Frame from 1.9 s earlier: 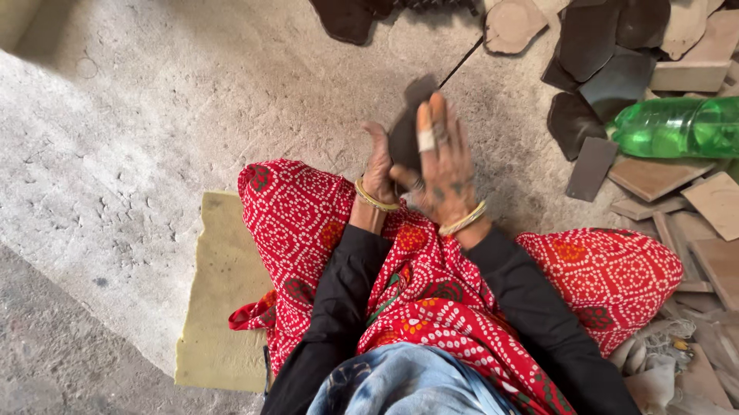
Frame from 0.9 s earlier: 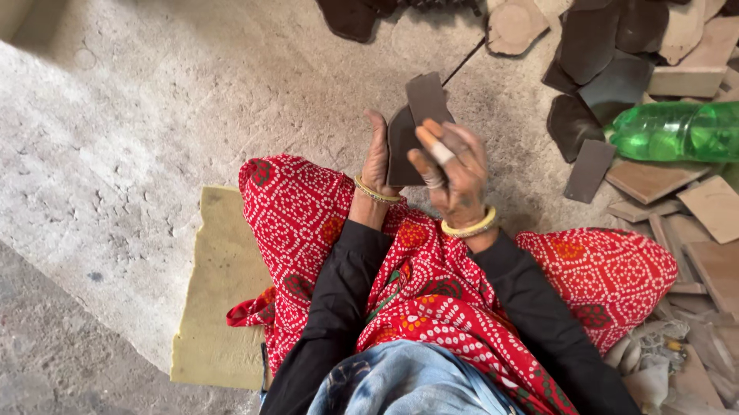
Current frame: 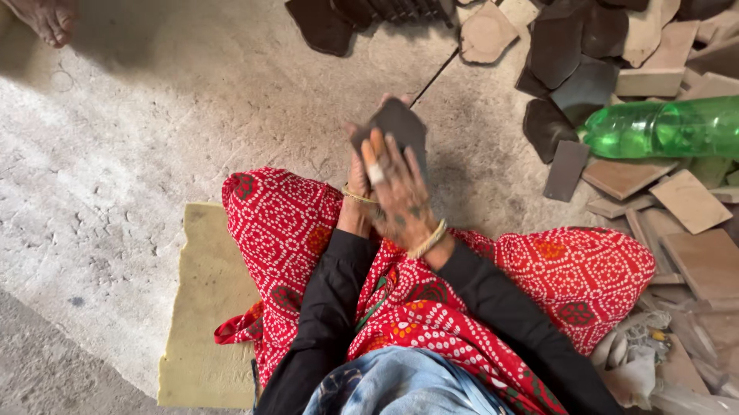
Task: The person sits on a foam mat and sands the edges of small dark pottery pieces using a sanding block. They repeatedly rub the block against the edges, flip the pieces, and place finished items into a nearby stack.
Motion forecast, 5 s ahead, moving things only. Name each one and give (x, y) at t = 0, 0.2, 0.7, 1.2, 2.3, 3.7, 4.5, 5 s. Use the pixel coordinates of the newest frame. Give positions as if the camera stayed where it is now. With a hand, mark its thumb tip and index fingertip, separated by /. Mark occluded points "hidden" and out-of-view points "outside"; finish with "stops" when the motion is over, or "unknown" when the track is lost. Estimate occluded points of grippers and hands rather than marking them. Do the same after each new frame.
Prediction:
dark shield-shaped pottery tile: (396, 130) (377, 136) (395, 131) (376, 135) (155, 132) (184, 153) stops
rectangular grey sanding block: (364, 139) (387, 114) (367, 151) (387, 104) (433, 180) (405, 202) (390, 206) (381, 209)
dark shield-shaped pottery tile with tan back: (487, 33) (487, 33) (487, 33) (487, 33) (487, 33) (487, 33) (505, 24) (501, 68)
left hand: (342, 124)/(391, 101) (340, 121)/(386, 102) (341, 121)/(395, 110) (333, 136)/(390, 108) (149, 128)/(127, 129) (276, 100)/(242, 55) (475, 68)/(463, 22) (449, 86)/(460, 51)
right hand: (361, 196)/(373, 136) (370, 188)/(389, 128) (364, 215)/(375, 150) (365, 178)/(392, 117) (442, 163)/(434, 169) (418, 191)/(407, 191) (378, 217)/(371, 218) (383, 203)/(375, 196)

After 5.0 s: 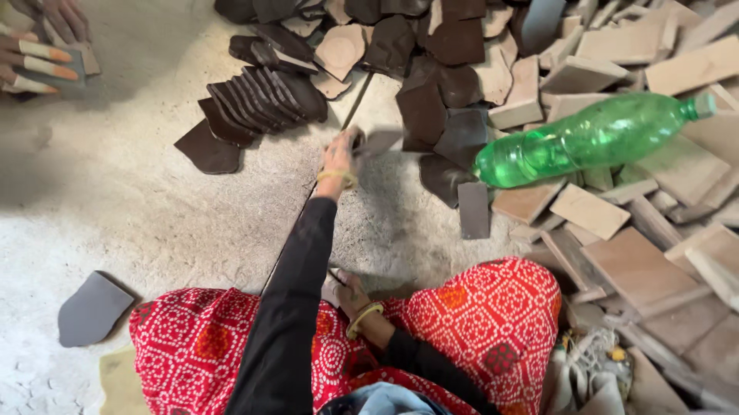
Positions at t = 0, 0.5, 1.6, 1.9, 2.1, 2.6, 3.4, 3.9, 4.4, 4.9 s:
rectangular grey sanding block: (331, 286) (329, 264) (373, 239) (387, 235) (381, 238) (351, 255) (385, 229) (368, 225) (357, 229) (347, 223)
dark shield-shaped pottery tile with tan back: (375, 142) (325, 209) stops
left hand: (358, 158)/(356, 128) (276, 215)/(278, 199) (326, 248)/(319, 226) (353, 307)/(353, 298) (360, 295)/(350, 293) (350, 308)/(340, 303) (319, 244)/(300, 210) (330, 243)/(313, 215) (333, 246)/(316, 224) (334, 246)/(319, 221)
right hand: (331, 280)/(323, 274) (337, 255)/(333, 255) (383, 233)/(379, 232) (399, 233)/(396, 225) (391, 234)/(389, 228) (360, 250)/(355, 244) (390, 224)/(389, 215) (368, 230)/(373, 213) (364, 257)/(358, 229) (350, 251)/(349, 225)

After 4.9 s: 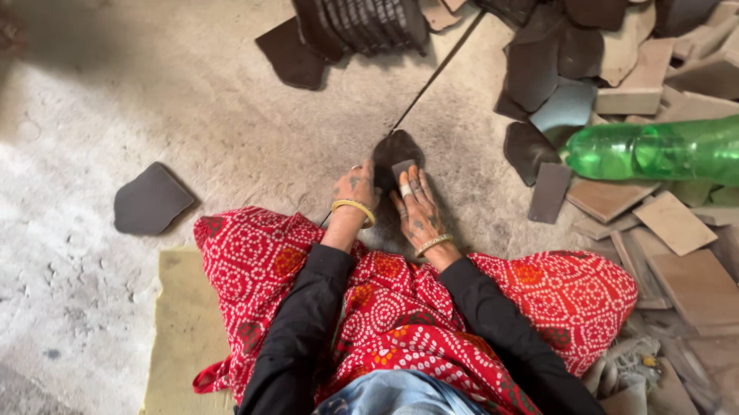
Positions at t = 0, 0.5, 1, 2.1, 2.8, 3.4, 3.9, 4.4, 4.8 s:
rectangular grey sanding block: (403, 173) hidden hidden (410, 146) hidden hidden hidden hidden hidden
left hand: (378, 192)/(368, 163) (368, 177)/(359, 159) (342, 136)/(338, 126) (380, 184)/(377, 160) (372, 141)/(371, 126) (385, 133)/(380, 125) (383, 133)/(379, 126) (374, 121)/(376, 130) (381, 126)/(378, 128)
right hand: (399, 202)/(405, 175) (386, 198)/(391, 153) (372, 193)/(377, 154) (394, 176)/(412, 145) (387, 192)/(389, 155) (385, 197)/(389, 170) (387, 191)/(386, 164) (384, 191)/(387, 163) (383, 181)/(390, 140)

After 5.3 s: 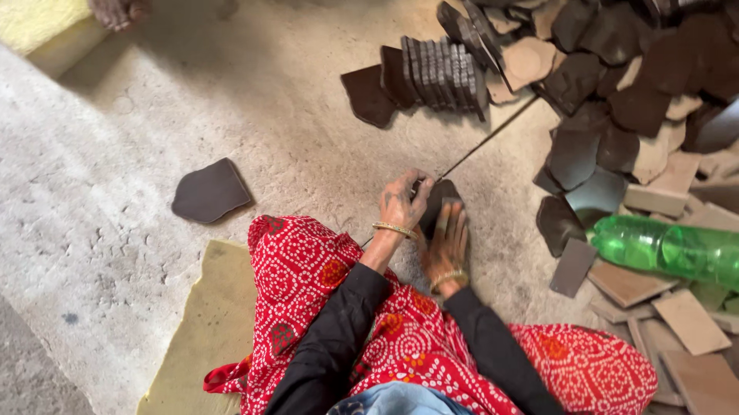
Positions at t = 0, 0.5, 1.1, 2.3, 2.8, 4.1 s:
left hand: (428, 179)/(424, 178) (421, 178)/(418, 177) (313, 145)/(316, 142) (353, 148)/(356, 146) (357, 148)/(359, 150) (352, 153)/(356, 152)
right hand: (421, 228)/(451, 203) (416, 216)/(451, 189) (395, 243)/(420, 200) (410, 214)/(444, 189) (400, 236)/(426, 196) (400, 225)/(430, 190)

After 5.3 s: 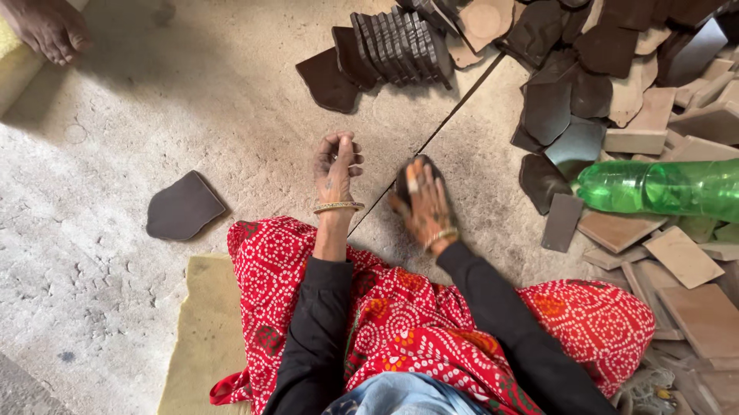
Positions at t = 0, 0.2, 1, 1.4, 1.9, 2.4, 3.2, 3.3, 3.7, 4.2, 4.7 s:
left hand: (346, 137)/(348, 137) (339, 136)/(341, 136) (362, 141)/(366, 143) (405, 169)/(403, 168) (430, 195)/(415, 191) (427, 195)/(412, 191) (422, 192)/(411, 188) (421, 191)/(411, 187) (419, 196)/(412, 186) (422, 200)/(414, 188) (425, 200)/(416, 188)
right hand: (393, 199)/(412, 165) (401, 203)/(425, 172) (394, 225)/(418, 188) (392, 227)/(418, 188) (406, 239)/(414, 202) (402, 241)/(407, 200) (398, 239)/(402, 196) (398, 236)/(402, 193) (400, 237)/(407, 193) (404, 237)/(411, 195) (406, 236)/(412, 197)

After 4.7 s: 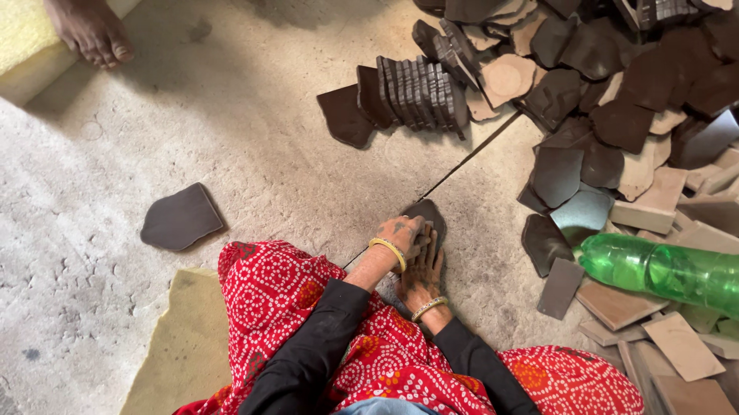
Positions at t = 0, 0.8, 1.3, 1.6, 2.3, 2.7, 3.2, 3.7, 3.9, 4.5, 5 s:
left hand: (425, 241)/(418, 228) (425, 248)/(430, 226) (428, 248)/(428, 228) (422, 248)/(429, 223) (426, 237)/(428, 220) (433, 219)/(424, 208) (321, 201)/(323, 203) (342, 195)/(345, 195) (347, 194)/(349, 195) stops
right hand: (401, 275)/(413, 236) (410, 277)/(418, 241) (411, 276)/(419, 240) (408, 276)/(416, 244) (408, 272)/(418, 235) (411, 254)/(417, 227) (386, 266)/(404, 231) (381, 253)/(402, 215) (376, 240)/(406, 203) (392, 239)/(434, 215) (390, 233)/(418, 197)

